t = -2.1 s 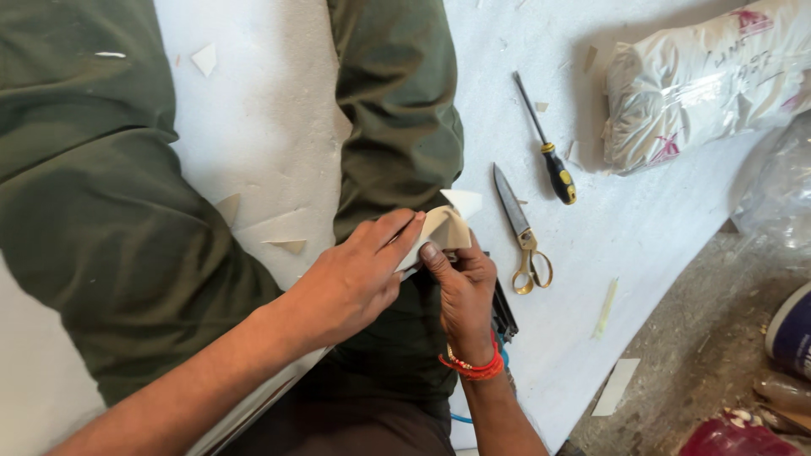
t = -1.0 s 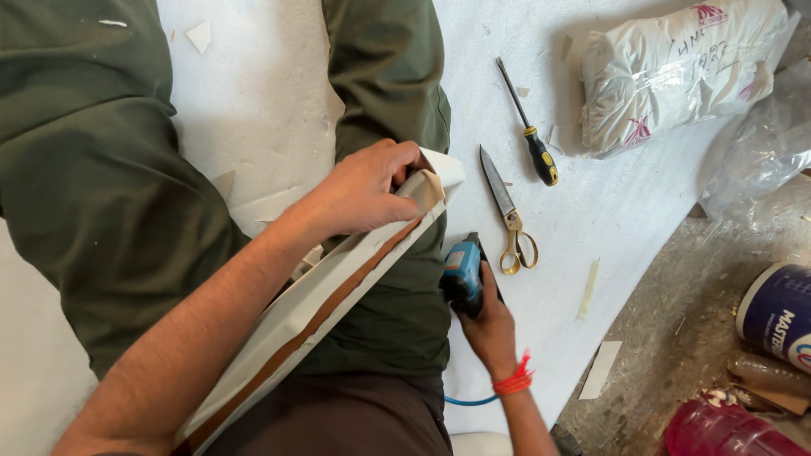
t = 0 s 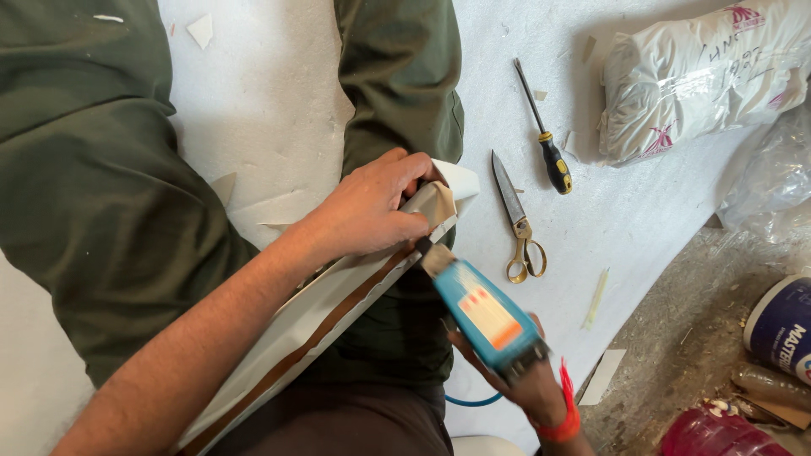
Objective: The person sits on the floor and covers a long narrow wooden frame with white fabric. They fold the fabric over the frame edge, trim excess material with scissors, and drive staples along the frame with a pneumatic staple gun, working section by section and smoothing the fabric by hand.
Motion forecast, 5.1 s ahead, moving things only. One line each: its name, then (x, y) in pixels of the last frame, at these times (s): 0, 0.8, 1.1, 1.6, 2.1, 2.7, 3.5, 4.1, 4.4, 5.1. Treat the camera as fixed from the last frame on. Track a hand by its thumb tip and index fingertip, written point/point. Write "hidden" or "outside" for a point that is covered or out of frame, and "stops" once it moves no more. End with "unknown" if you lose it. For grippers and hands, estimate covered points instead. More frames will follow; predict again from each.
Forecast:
long wooden frame covered in white fabric: (323, 310) (366, 274) (370, 267) (370, 271) (368, 256) (363, 276) (367, 276) (351, 279) (355, 278) (351, 272)
blue pneumatic staple gun: (484, 314) (483, 294) stops
left hand: (419, 226)/(434, 184) (371, 290)/(403, 223) (369, 289)/(397, 219) (360, 297)/(395, 224) (354, 294)/(405, 244) (353, 297)/(389, 231) (352, 298)/(391, 235) (353, 294)/(383, 224) (350, 298)/(386, 224) (347, 287)/(376, 233)
right hand: (463, 346)/(470, 323) (400, 268)/(410, 255) (408, 257)/(399, 257) (420, 259)/(396, 265) (407, 255)/(394, 255) (393, 267)/(383, 276) (391, 272)/(382, 278) (394, 269)/(378, 284) (400, 266)/(382, 265) (360, 268)/(363, 264)

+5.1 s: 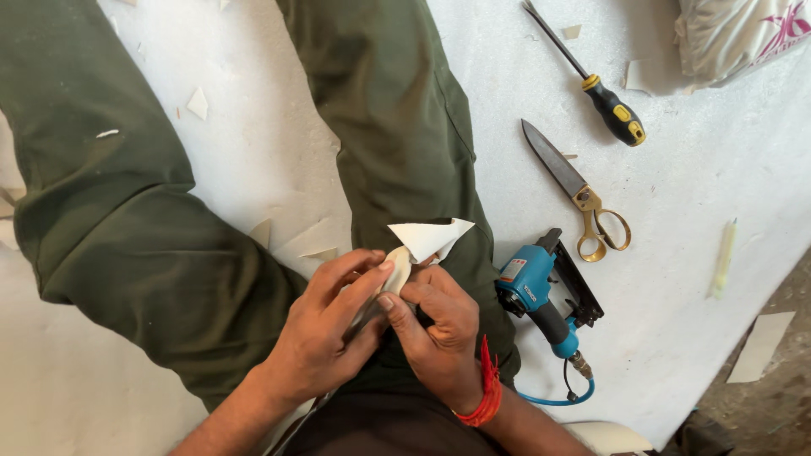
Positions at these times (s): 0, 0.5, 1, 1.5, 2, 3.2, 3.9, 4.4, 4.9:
long wooden frame covered in white fabric: (374, 304) (339, 354) (342, 351) (347, 343) (353, 345) (366, 306) (387, 313) (376, 320) (375, 322)
left hand: (378, 316)/(386, 263) (379, 259)/(366, 226) (369, 249)/(375, 235) (383, 262)/(375, 248) (360, 267)/(366, 238) (390, 313)/(392, 243) (392, 331)/(407, 270) stops
right hand: (383, 298)/(387, 292) (362, 327)/(367, 307) (371, 319)/(379, 301) (408, 285)/(408, 269) (370, 284)/(398, 268) (400, 280)/(398, 283) (415, 289)/(415, 288) (415, 297)/(426, 289) (411, 310)/(439, 296)

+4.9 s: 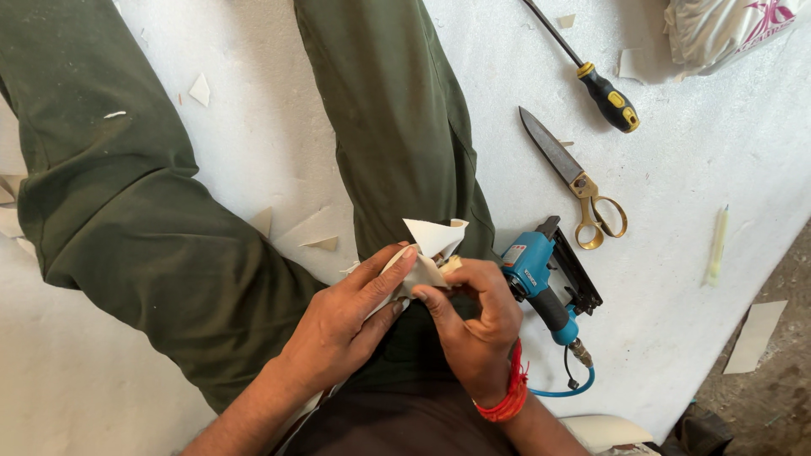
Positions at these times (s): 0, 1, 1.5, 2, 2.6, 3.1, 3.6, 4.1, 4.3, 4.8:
long wooden frame covered in white fabric: (384, 299) (380, 300) (395, 273) (404, 277) (416, 267) (410, 264) (414, 266) (416, 267) (413, 267) (339, 372)
blue pneumatic staple gun: (545, 275) (545, 275) (545, 275) (545, 275) (550, 262) (588, 317) (536, 305) (533, 309) (538, 316) (541, 271)
left hand: (398, 310)/(412, 246) (392, 310)/(395, 237) (396, 310)/(416, 261) (392, 315)/(429, 267) (402, 304)/(439, 248) (392, 300)/(437, 242) (398, 301)/(437, 255) (401, 299)/(437, 254) (399, 297)/(436, 252) (395, 306)/(387, 225)
right hand: (419, 286)/(447, 271) (421, 291)/(418, 297) (426, 272)/(424, 274) (430, 274)/(426, 267) (533, 298)/(575, 261) (561, 359)/(564, 347) (523, 347)/(524, 330) (521, 346)/(519, 335) (534, 338)/(544, 311) (537, 300)/(572, 256)

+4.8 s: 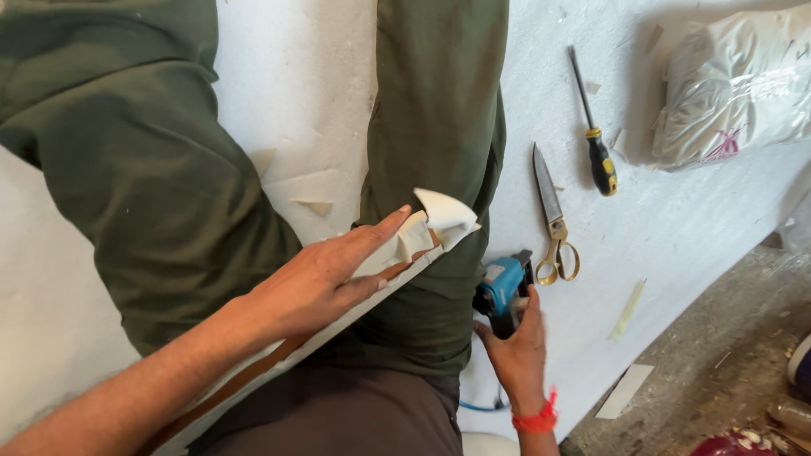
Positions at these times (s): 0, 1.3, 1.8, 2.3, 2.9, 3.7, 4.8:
long wooden frame covered in white fabric: (310, 336) (371, 276) (384, 264) (395, 259) (398, 257) (403, 259) (262, 205)
blue pneumatic staple gun: (504, 291) (508, 296) (508, 296) (508, 291) (526, 331) (504, 335) (514, 280)
left hand: (382, 285)/(403, 205) (380, 295)/(391, 213) (377, 300)/(415, 253) (367, 291)/(427, 248) (370, 289)/(430, 247) (393, 281)/(418, 257) (276, 98)/(253, 22)
right hand: (488, 317)/(530, 286) (419, 262)/(418, 277) (423, 266)/(415, 282) (493, 316)/(530, 295) (489, 371)/(498, 367) (468, 376)/(483, 384) (492, 295)/(535, 254)

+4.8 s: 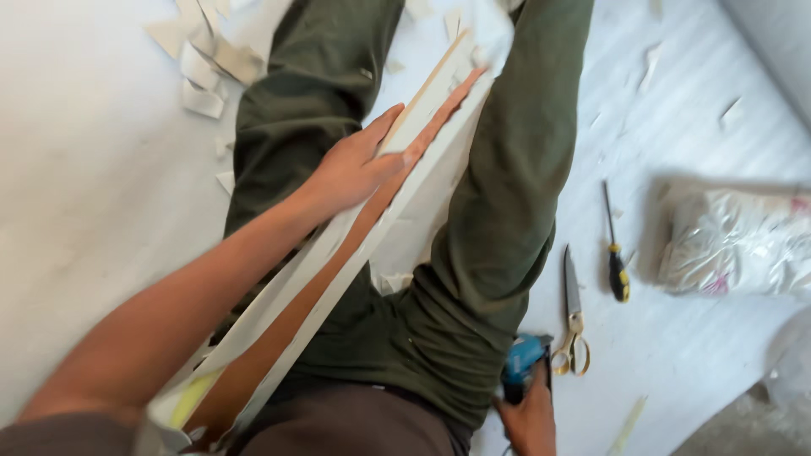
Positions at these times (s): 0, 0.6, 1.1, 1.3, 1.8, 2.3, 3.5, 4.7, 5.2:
long wooden frame covered in white fabric: (348, 234) (359, 247) (413, 230) (401, 226) (418, 201) (407, 203) (420, 195) (412, 201) (399, 216)
left hand: (395, 160)/(392, 109) (368, 248)/(384, 173) (424, 230)/(445, 156) (435, 184)/(425, 125) (487, 52)/(509, 81) (494, 66)/(497, 44) (520, 65)/(499, 2) (506, 92)/(493, 52) (480, 132)/(473, 72)
right hand: (500, 376)/(546, 345) (446, 155)/(424, 151) (502, 99)/(459, 134) (505, 98)/(461, 122) (500, 101)/(458, 118) (495, 88)/(458, 113) (498, 100)/(460, 118) (493, 98)/(459, 116) (488, 105)/(460, 123)

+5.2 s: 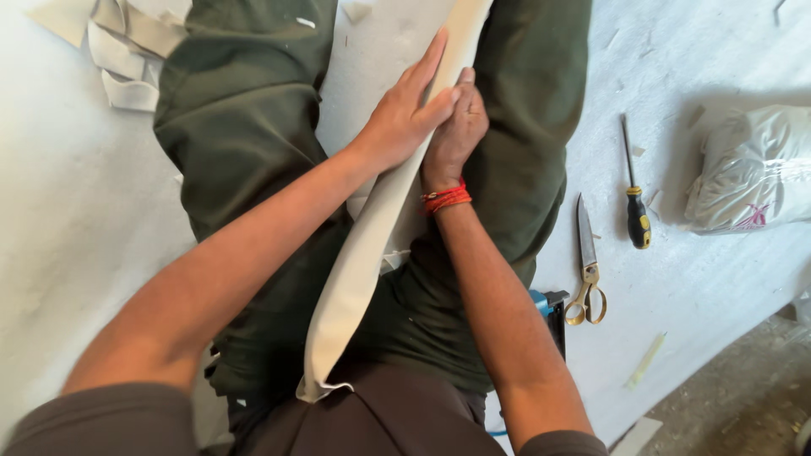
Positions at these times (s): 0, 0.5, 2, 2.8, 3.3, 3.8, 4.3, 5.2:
long wooden frame covered in white fabric: (388, 196) (383, 203) (450, 300) (469, 295) (474, 282) (467, 283) (464, 286) (460, 286)
blue pneumatic staple gun: (550, 313) (550, 313) (554, 327) (570, 320) (544, 324) (548, 318) (540, 322) (538, 321)
left hand: (470, 84)/(454, 2) (431, 108)/(437, 30) (513, 274)/(561, 208) (505, 277)/(559, 215) (469, 292)/(516, 232) (507, 267)/(539, 209) (500, 271)/(537, 216) (500, 270)/(539, 214)
right hand: (477, 48)/(445, 76) (529, 202)/(537, 181) (527, 365)/(536, 344) (547, 350)/(553, 333) (526, 357)/(539, 340) (527, 350)/(532, 338) (522, 356)/(531, 344) (523, 352)/(536, 336)

